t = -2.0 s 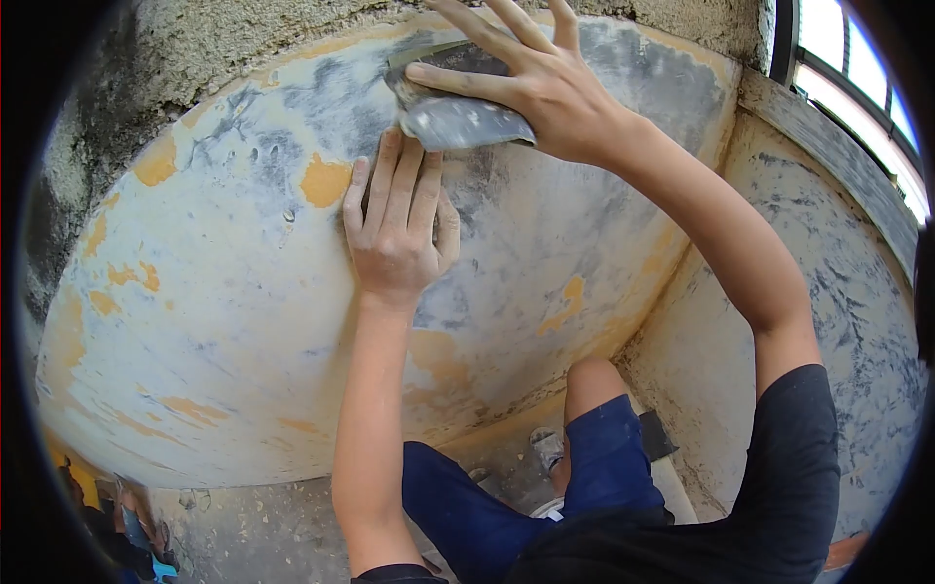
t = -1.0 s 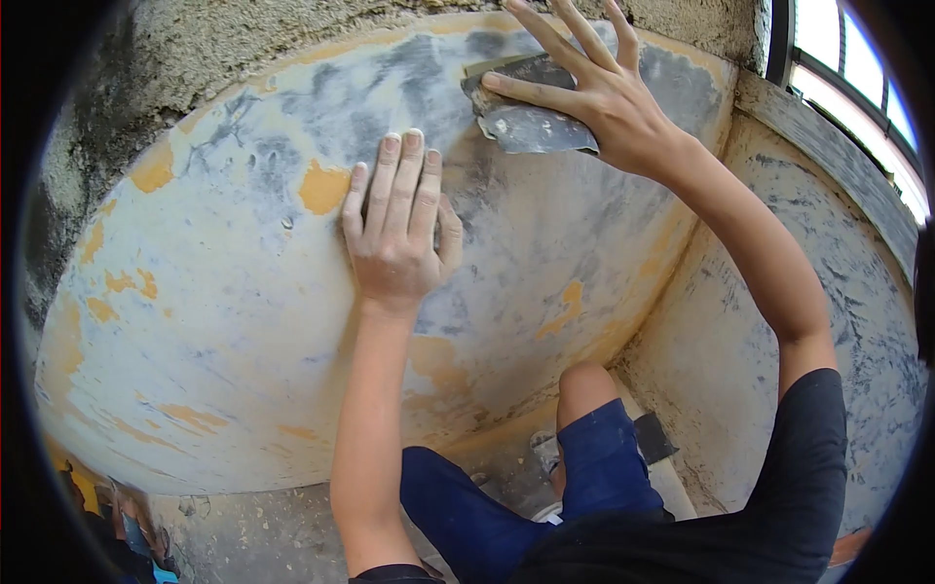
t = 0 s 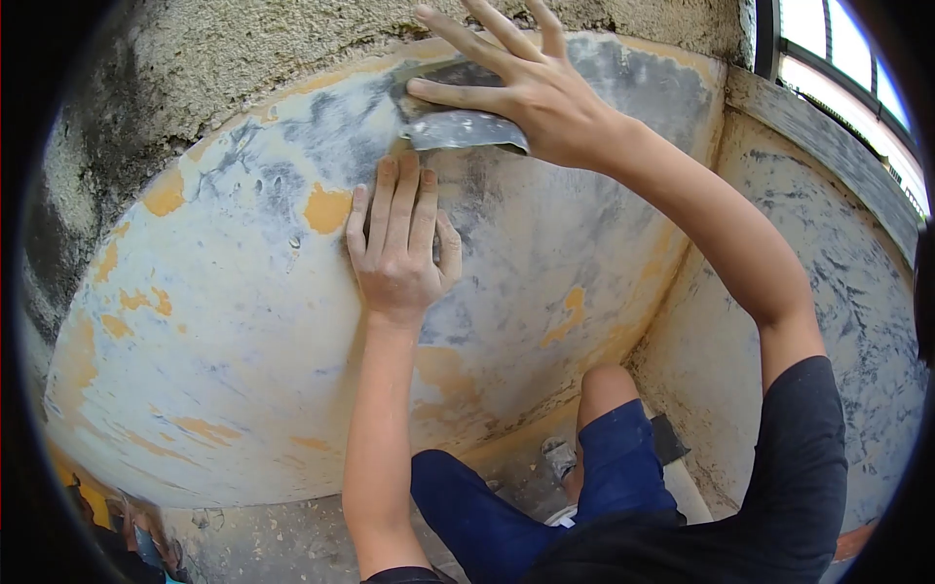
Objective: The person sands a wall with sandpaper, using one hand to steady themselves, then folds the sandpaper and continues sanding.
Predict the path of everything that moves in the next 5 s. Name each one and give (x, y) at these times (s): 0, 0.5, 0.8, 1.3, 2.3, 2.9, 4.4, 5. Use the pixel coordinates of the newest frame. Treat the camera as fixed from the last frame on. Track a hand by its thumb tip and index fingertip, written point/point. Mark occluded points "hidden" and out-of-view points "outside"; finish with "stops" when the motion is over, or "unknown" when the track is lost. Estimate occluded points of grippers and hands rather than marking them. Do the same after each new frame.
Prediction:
dark gray folded sandpaper: (462, 107) (466, 109) (458, 109) (469, 111) (519, 123) (485, 113) (479, 108) (432, 154)
left hand: (433, 217)/(429, 172) (432, 215)/(429, 174) (432, 214)/(429, 174) (430, 218)/(429, 176) (431, 217)/(430, 173) (431, 217)/(430, 175) (428, 217)/(427, 173) (424, 226)/(420, 190)
right hand: (488, 111)/(414, 91) (513, 106)/(434, 92) (501, 105)/(421, 91) (514, 104)/(433, 93) (527, 118)/(458, 98) (530, 104)/(441, 100) (511, 102)/(430, 97) (479, 130)/(398, 121)

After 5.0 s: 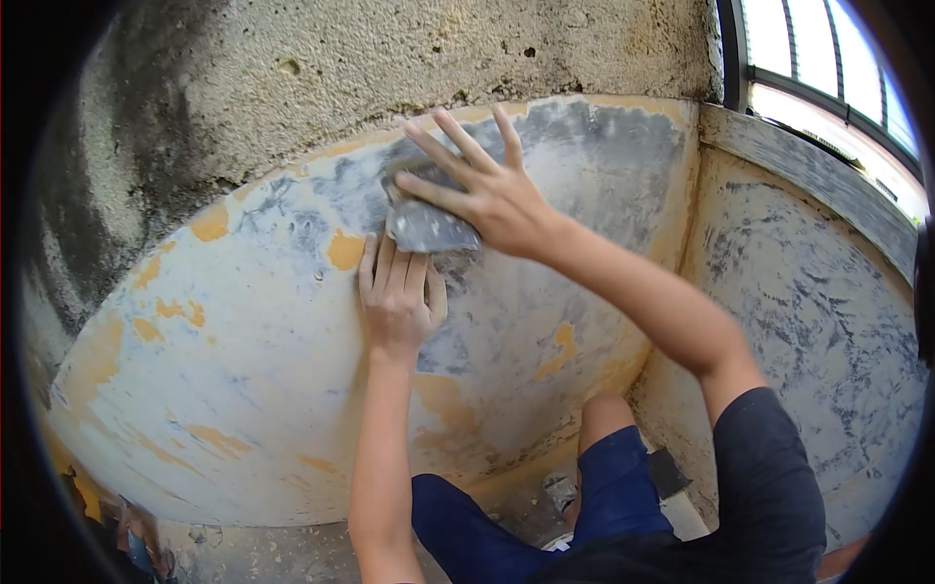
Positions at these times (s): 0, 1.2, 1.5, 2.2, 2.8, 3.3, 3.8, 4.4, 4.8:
dark gray folded sandpaper: (430, 209) (502, 399) (501, 400) (516, 402) (530, 408) (499, 410) (456, 385) (362, 269) (366, 259)
left hand: (424, 267)/(420, 237) (479, 402)/(477, 389) (481, 403)/(479, 389) (495, 407)/(493, 396) (539, 423)/(523, 397) (492, 403)/(487, 395) (451, 370)/(440, 369) (347, 244)/(334, 250) (351, 233)/(340, 243)
right hand: (467, 188)/(403, 182) (494, 404)/(488, 395) (499, 416)/(495, 402) (525, 389)/(515, 386) (534, 391)/(524, 396) (514, 390)/(521, 378) (468, 382)/(469, 380) (496, 348)/(516, 318) (495, 344)/(515, 309)

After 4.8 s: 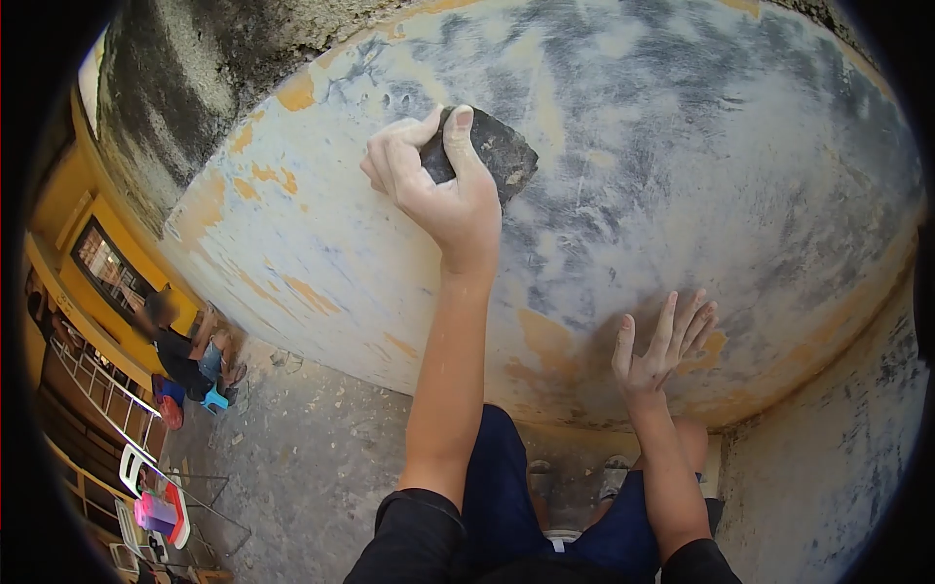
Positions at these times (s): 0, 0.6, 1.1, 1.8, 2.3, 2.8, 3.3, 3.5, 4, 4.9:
dark gray folded sandpaper: (484, 156) (500, 205) (496, 186) (495, 199) (496, 201) (491, 152) (489, 148) (501, 201) (496, 179) (499, 157)
left hand: (469, 117)/(449, 127) (478, 153)/(462, 164) (475, 137)/(464, 150) (467, 150)/(457, 168) (470, 148)/(463, 167) (464, 109)/(453, 129) (462, 107)/(447, 128) (468, 148)/(458, 172) (468, 129)/(455, 154) (475, 120)/(460, 147)

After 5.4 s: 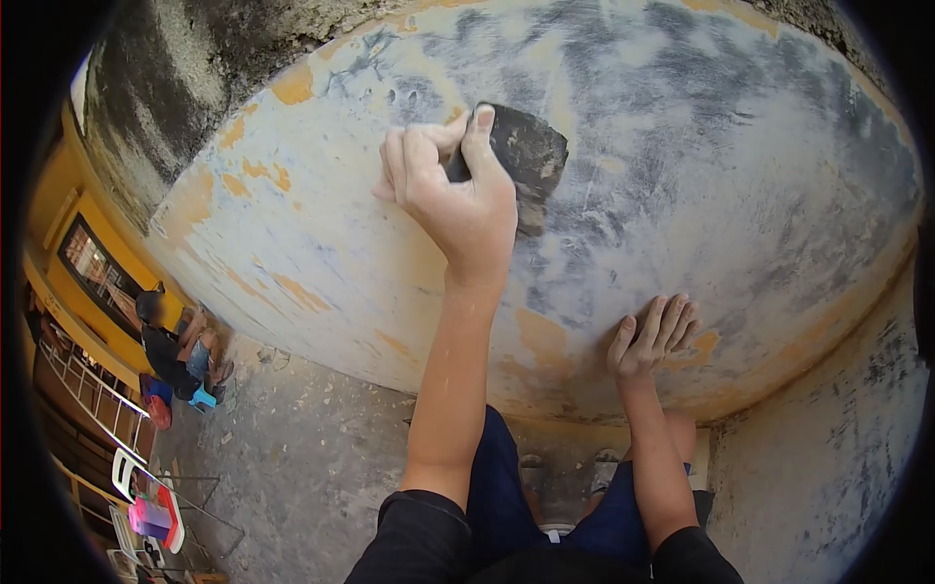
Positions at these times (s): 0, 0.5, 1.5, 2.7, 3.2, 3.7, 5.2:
dark gray folded sandpaper: (513, 164) (530, 197) (514, 150) (515, 153) (530, 193) (519, 181) (519, 194)
left hand: (487, 120)/(473, 150) (498, 139)/(487, 172) (485, 98)/(468, 132) (473, 100)/(463, 135) (495, 134)/(481, 167) (480, 126)/(467, 158) (481, 139)/(467, 174)

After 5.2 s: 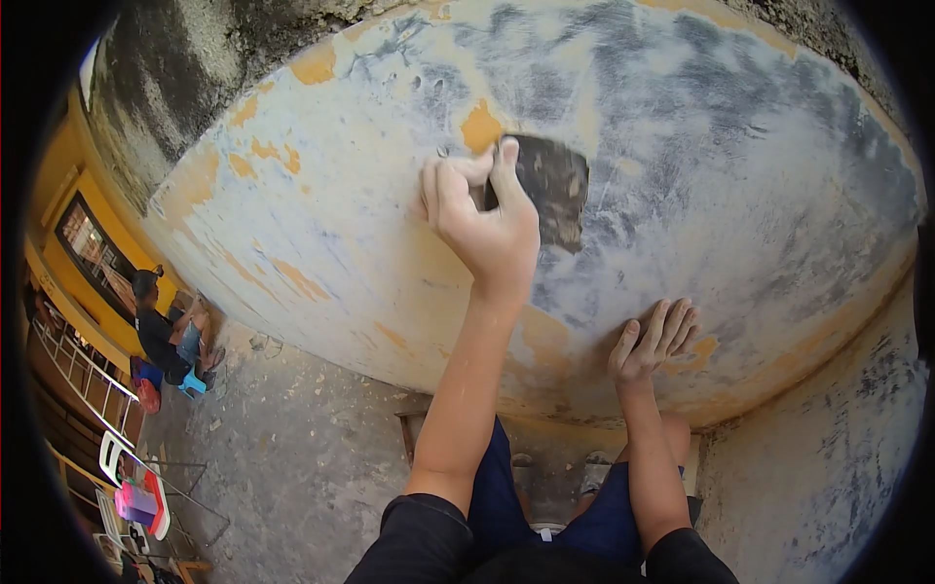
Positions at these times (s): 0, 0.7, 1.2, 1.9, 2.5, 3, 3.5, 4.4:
dark gray folded sandpaper: (538, 190) (528, 143) (536, 196) (540, 168) (521, 185) (509, 149) (511, 134) (531, 178)
left hand: (503, 133)/(487, 167) (499, 86)/(485, 118) (505, 142)/(494, 175) (510, 115)/(489, 148) (488, 134)/(473, 161) (478, 90)/(462, 120) (484, 73)/(464, 113) (501, 135)/(487, 169)

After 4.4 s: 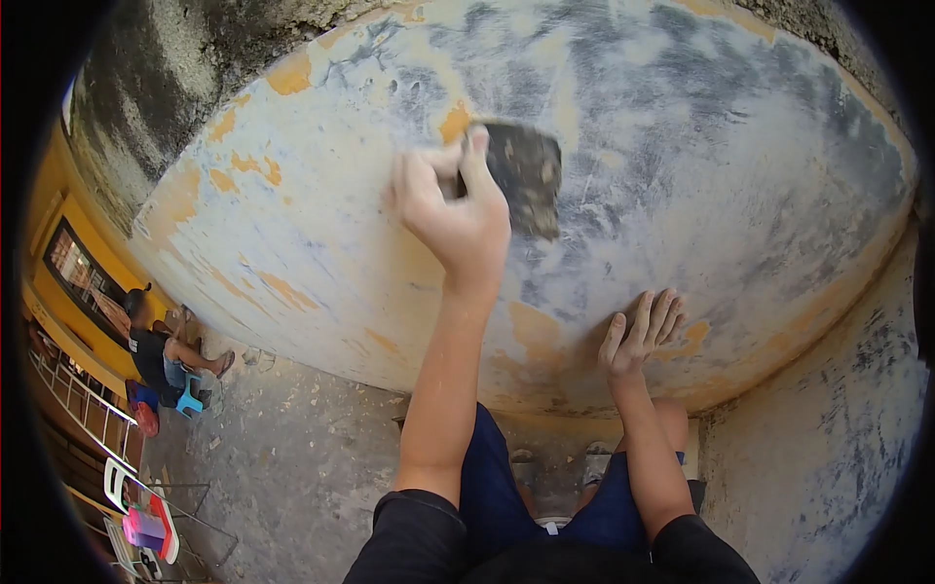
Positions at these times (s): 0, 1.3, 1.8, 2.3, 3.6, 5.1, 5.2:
dark gray folded sandpaper: (513, 175) (503, 179) (509, 208) (498, 165) (483, 136) (501, 204) (490, 171)
left hand: (480, 135)/(467, 169) (464, 131)/(454, 162) (474, 164)/(462, 193) (459, 112)/(449, 142) (452, 90)/(439, 123) (465, 159)/(453, 188) (455, 122)/(445, 152)

